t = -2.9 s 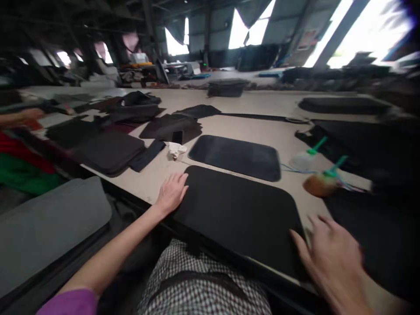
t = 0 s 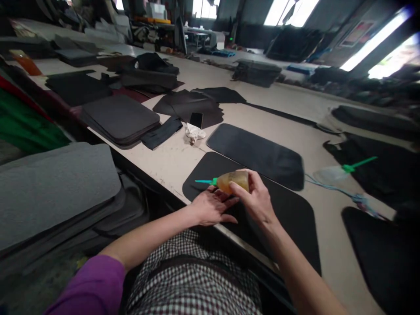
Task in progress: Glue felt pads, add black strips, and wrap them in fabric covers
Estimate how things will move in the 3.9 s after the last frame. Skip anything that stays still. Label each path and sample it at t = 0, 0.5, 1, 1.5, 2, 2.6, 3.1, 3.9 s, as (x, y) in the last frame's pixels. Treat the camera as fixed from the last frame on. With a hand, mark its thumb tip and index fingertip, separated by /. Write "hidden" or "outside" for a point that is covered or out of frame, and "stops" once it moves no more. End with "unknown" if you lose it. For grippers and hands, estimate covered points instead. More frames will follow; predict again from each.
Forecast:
amber glue bottle with green nozzle: (232, 182) (216, 182) (223, 172) (238, 160) (331, 202) (404, 267) outside (227, 202)
left hand: (238, 223)/(239, 199) (237, 222)/(235, 198) (239, 221)/(237, 199) (239, 220)/(240, 199) (238, 219)/(242, 201) (236, 219)/(241, 201) (236, 219)/(241, 201) (181, 160)/(192, 156)
right hand: (230, 184)/(237, 173) (210, 187)/(217, 173) (219, 178)/(224, 163) (233, 163)/(241, 152) (320, 202)/(336, 193) (395, 264)/(418, 257) outside (221, 203)/(230, 192)

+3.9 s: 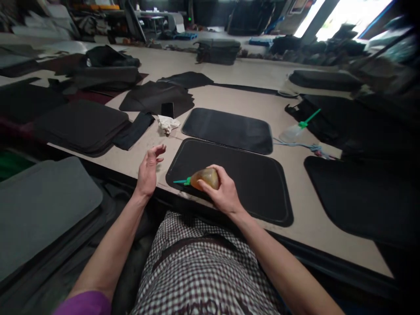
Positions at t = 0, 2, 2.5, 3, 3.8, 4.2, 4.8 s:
amber glue bottle with green nozzle: (205, 179) hidden hidden hidden hidden hidden (308, 150)
gray felt pad: (43, 207) outside outside outside (121, 208) (170, 201) (237, 217)
left hand: (151, 152)/(164, 146) (88, 212)/(88, 203) (92, 212)/(94, 202) outside/(5, 198) (107, 208)/(105, 199) (149, 201)/(167, 198) (151, 193)/(147, 184)

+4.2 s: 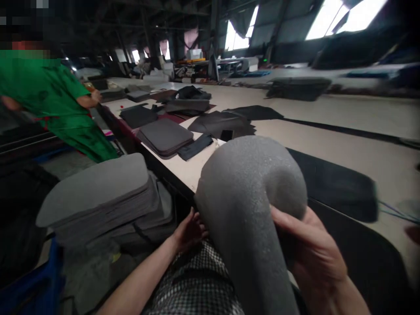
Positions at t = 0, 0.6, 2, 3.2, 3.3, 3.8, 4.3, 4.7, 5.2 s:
gray felt pad: (248, 206) (281, 259) (306, 228) (305, 225) (305, 225) (303, 227) (294, 227) (293, 226) (296, 224)
left hand: (194, 209)/(208, 214) (201, 202)/(197, 193) (233, 180)/(230, 175) (242, 181)/(237, 177) (241, 182)/(237, 177) (242, 182)/(237, 177) (240, 182)/(240, 174) (240, 183)/(239, 175) (241, 193)/(243, 172)
right hand: (266, 208)/(259, 194) (388, 311)/(381, 288) (398, 288)/(407, 276) (395, 289)/(405, 278) (395, 290)/(405, 279) (388, 288)/(400, 281) (371, 292)/(355, 269) stops

